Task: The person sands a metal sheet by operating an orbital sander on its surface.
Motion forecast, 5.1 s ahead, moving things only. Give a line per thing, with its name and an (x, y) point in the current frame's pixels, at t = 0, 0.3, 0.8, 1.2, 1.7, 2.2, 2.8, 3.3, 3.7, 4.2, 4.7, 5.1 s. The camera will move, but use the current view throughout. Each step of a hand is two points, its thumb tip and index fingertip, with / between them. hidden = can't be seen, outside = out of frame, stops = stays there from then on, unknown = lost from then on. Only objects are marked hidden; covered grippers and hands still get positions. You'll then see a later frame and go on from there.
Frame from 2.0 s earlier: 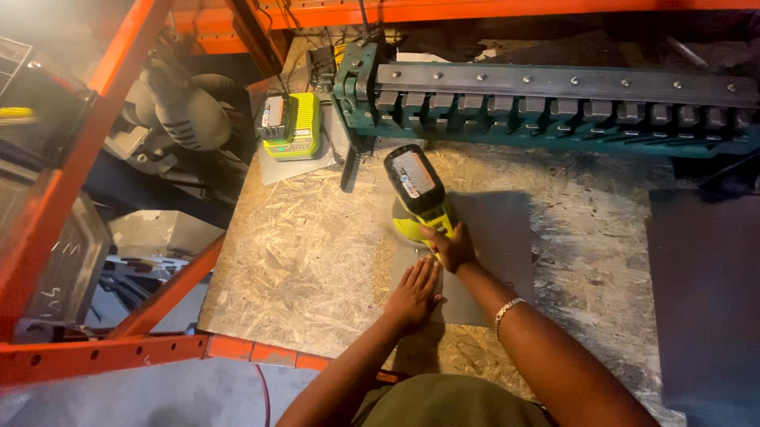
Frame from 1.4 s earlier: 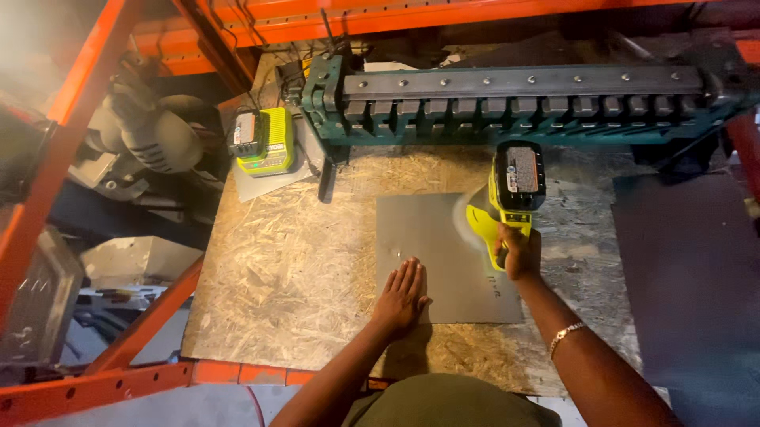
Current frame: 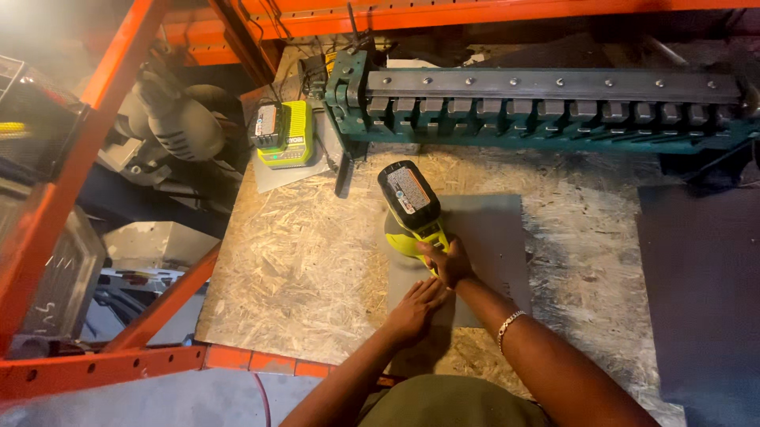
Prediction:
yellow-green cordless orbital sander: (416, 219) (439, 218) (507, 221) (520, 226) (455, 223) (434, 223) (416, 232) (467, 230) (501, 232) (520, 227) (491, 223) (431, 218)
square grey metal sheet: (461, 259) (462, 261) (461, 261) (462, 261) (460, 261) (460, 259) (459, 260) (459, 261) (461, 250) (463, 243) stops
left hand: (429, 314)/(450, 293) (427, 314)/(450, 292) (430, 313)/(453, 289) (430, 314)/(452, 290) (435, 316)/(454, 300) (461, 341)/(453, 299) (465, 341)/(452, 299) (470, 351)/(463, 307) (474, 335)/(466, 291) (467, 325)/(460, 286) (464, 334)/(451, 292) (461, 339)/(451, 296)
right hand: (417, 242)/(428, 256) (439, 243)/(447, 253) (504, 245)/(508, 263) (511, 249)/(512, 275) (451, 252)/(459, 265) (434, 254)/(443, 266) (424, 263)/(434, 274) (472, 262)/(477, 267) (504, 264)/(506, 277) (516, 258)/(521, 277) (490, 254)/(495, 269) (436, 248)/(446, 265)

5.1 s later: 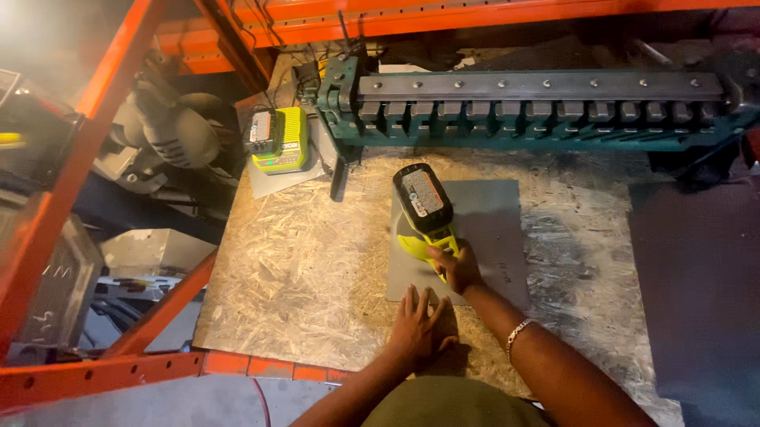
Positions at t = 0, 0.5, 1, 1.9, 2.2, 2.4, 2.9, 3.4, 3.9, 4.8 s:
yellow-green cordless orbital sander: (424, 219) (413, 233) (441, 232) (521, 265) (525, 263) (522, 250) (466, 232) (432, 234) (418, 236) (463, 232)
left hand: (457, 339)/(446, 296) (458, 341)/(445, 298) (457, 339)/(446, 297) (456, 337)/(438, 295) (454, 335)/(434, 294) (453, 336)/(434, 297) (450, 339)/(434, 312) (450, 337)/(436, 306) (437, 330)/(437, 309) (437, 328)/(431, 312)
right hand: (430, 249)/(440, 266) (421, 265)/(426, 274) (447, 266)/(454, 275) (528, 302)/(531, 325) (526, 298)/(527, 315) (521, 283)/(523, 302) (470, 263)/(474, 271) (436, 267)/(443, 277) (426, 269)/(434, 280) (466, 262)/(471, 266)

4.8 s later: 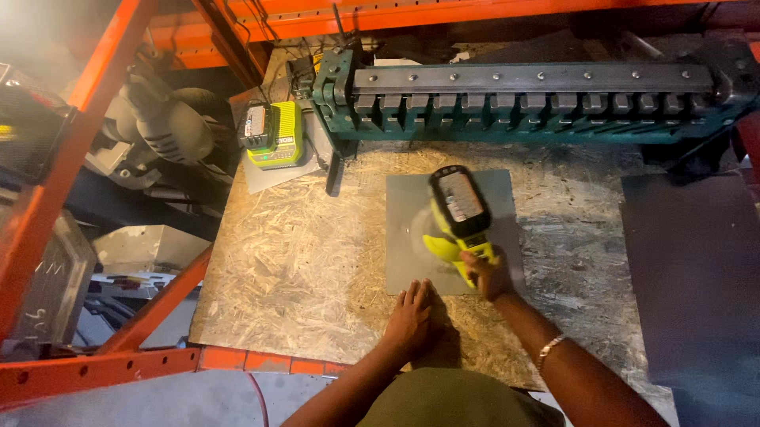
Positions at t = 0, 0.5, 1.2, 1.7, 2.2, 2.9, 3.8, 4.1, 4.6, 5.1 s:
yellow-green cordless orbital sander: (458, 224) (505, 232) (517, 238) (511, 254) (506, 236) (512, 225) (524, 232) (527, 234) (490, 210) (498, 219)
square grey metal sheet: (451, 232) (450, 233) (450, 232) (449, 233) (447, 229) (451, 264) (456, 267) (457, 267) (454, 264) (456, 261)
left hand: (433, 320)/(427, 305) (428, 319)/(429, 307) (431, 324)/(428, 306) (425, 315)/(430, 298) (412, 276)/(411, 247) (436, 289)/(436, 252) (437, 296)/(425, 250) (444, 324)/(428, 267) (455, 305)/(420, 260) (453, 322)/(421, 266)
right hand: (462, 254)/(466, 258) (510, 264)/(513, 284) (518, 271)/(521, 290) (508, 287)/(513, 302) (504, 266)/(511, 276) (511, 252)/(516, 266) (516, 256)/(515, 281) (521, 261)/(523, 275) (489, 231)/(493, 251) (495, 239)/(497, 261)

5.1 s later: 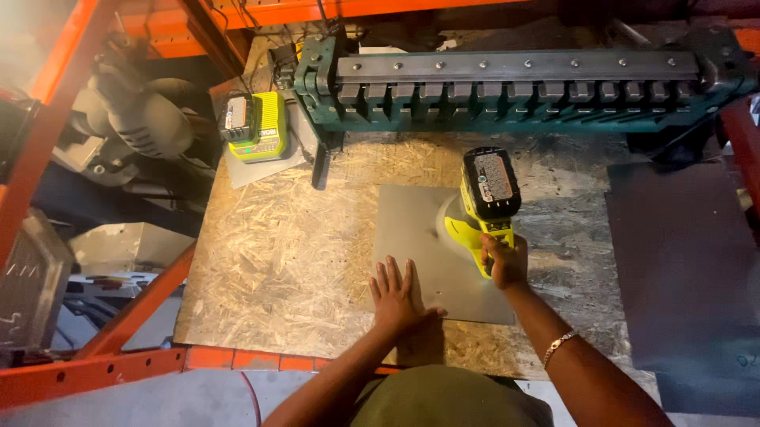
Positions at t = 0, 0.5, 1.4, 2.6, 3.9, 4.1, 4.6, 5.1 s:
yellow-green cordless orbital sander: (484, 210) (486, 196) (483, 195) (502, 223) (503, 197) (493, 216) (494, 268) (497, 224)
left hand: (441, 314)/(409, 258) (445, 307)/(408, 257) (447, 320)/(416, 262) (420, 292)/(412, 259) (427, 254)/(413, 229) (427, 254)/(413, 229) (416, 262)/(409, 235) (402, 278)/(402, 261)
right hand: (482, 230)/(484, 252) (478, 215)/(482, 234) (478, 212)/(481, 234) (497, 253)/(499, 274) (495, 220)/(495, 245) (491, 241)/(490, 263) (493, 305)/(498, 328) (485, 256)/(483, 271)

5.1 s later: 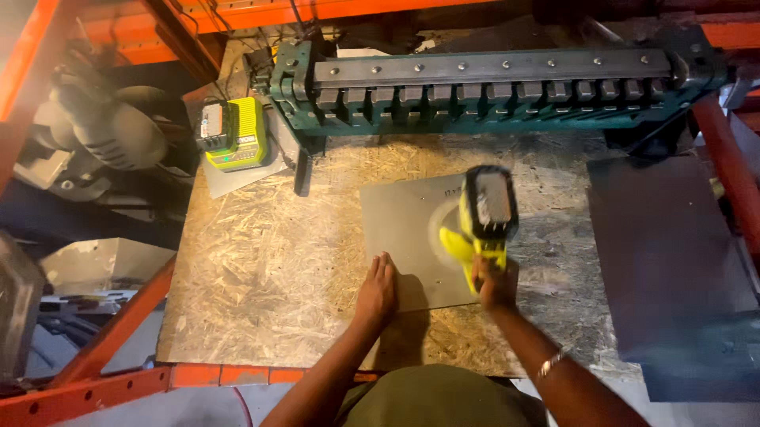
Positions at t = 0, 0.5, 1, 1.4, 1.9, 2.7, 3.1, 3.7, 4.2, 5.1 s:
yellow-green cordless orbital sander: (482, 225) (474, 197) (501, 250) (498, 268) (468, 205) (480, 191) (483, 230) (468, 233) (478, 181) (488, 236)
left hand: (391, 283)/(390, 265) (404, 292)/(401, 258) stops
right hand: (472, 257)/(470, 273) (471, 216)/(473, 239) (500, 283)/(505, 296) (501, 306)/(502, 324) (466, 232)/(470, 248) (471, 212)/(475, 236) (483, 261)/(485, 273) (468, 265)/(473, 282) (472, 202)/(473, 218) (488, 270)/(494, 278)

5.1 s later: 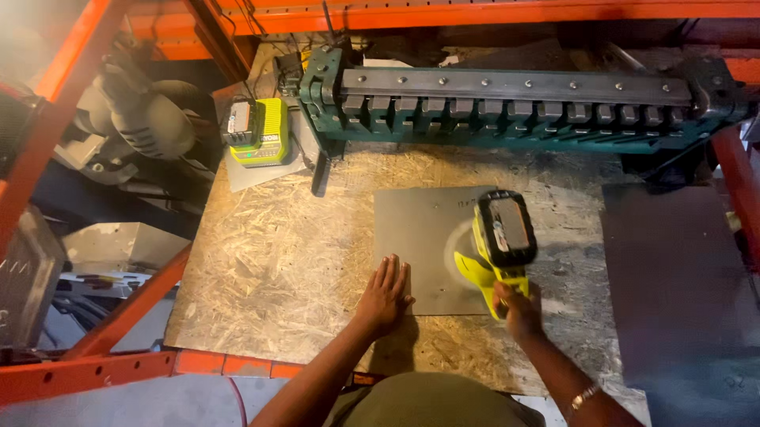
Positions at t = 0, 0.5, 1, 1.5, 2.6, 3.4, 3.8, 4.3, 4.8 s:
yellow-green cordless orbital sander: (499, 250) (498, 277) (491, 205) (510, 214) (476, 236) (439, 190) (405, 189) (388, 197) (467, 200)
right hand: (496, 284)/(502, 292) (494, 310)/(496, 336) (481, 221)/(483, 249) (499, 239)/(501, 256) (471, 258)/(470, 284) (430, 213)/(438, 242) (401, 209)/(411, 234) (389, 220)/(402, 241) (464, 221)/(467, 223)

